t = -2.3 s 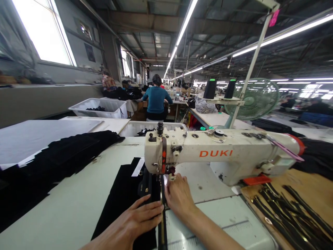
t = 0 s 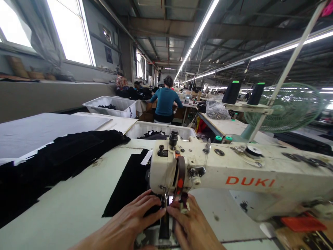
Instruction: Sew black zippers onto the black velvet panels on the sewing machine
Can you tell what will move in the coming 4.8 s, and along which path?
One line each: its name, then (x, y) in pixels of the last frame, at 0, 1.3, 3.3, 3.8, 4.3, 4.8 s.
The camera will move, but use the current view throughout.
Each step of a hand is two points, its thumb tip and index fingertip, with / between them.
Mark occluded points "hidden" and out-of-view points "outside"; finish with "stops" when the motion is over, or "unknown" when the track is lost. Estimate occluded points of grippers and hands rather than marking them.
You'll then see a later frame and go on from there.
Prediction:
black velvet panel assembly with zipper: (138, 189) (157, 224) (165, 246) (164, 239) (164, 236) (164, 234)
left hand: outside/(167, 210) (123, 249)/(122, 243) unknown

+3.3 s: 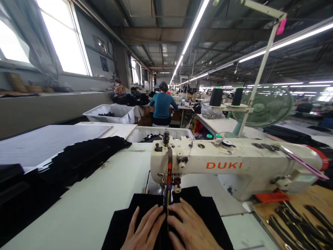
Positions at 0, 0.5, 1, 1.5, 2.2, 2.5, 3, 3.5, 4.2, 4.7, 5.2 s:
black velvet panel assembly with zipper: (165, 224) (164, 218) (164, 216) (164, 215) (164, 208) (164, 207) (166, 233) (164, 232) (164, 235) stops
right hand: (170, 236)/(165, 222) (169, 220)/(166, 202) (169, 218)/(165, 208) (168, 218)/(166, 207) (170, 204)/(166, 195) (170, 204)/(166, 196) (170, 226)/(166, 208) outside outside outside outside

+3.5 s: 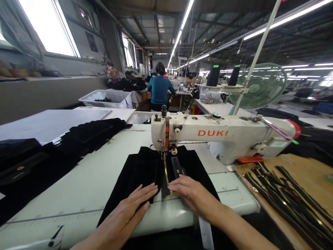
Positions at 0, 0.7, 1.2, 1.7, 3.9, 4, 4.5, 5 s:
black velvet panel assembly with zipper: (164, 179) (164, 182) (163, 182) (164, 181) (157, 158) (157, 155) stops
left hand: (145, 205)/(156, 188) (142, 220)/(166, 200) (142, 219)/(170, 200) (147, 221)/(172, 206) unknown
right hand: (176, 193)/(165, 191) (172, 210)/(165, 207) (168, 204)/(165, 206) (170, 207)/(167, 200) (163, 167)/(163, 166) (164, 165)/(163, 164) (166, 164)/(165, 162) (166, 165)/(164, 161)

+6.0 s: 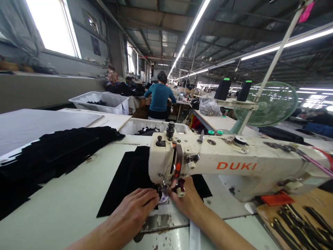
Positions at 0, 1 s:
right hand: (173, 190)/(172, 183) (168, 198)/(163, 199)

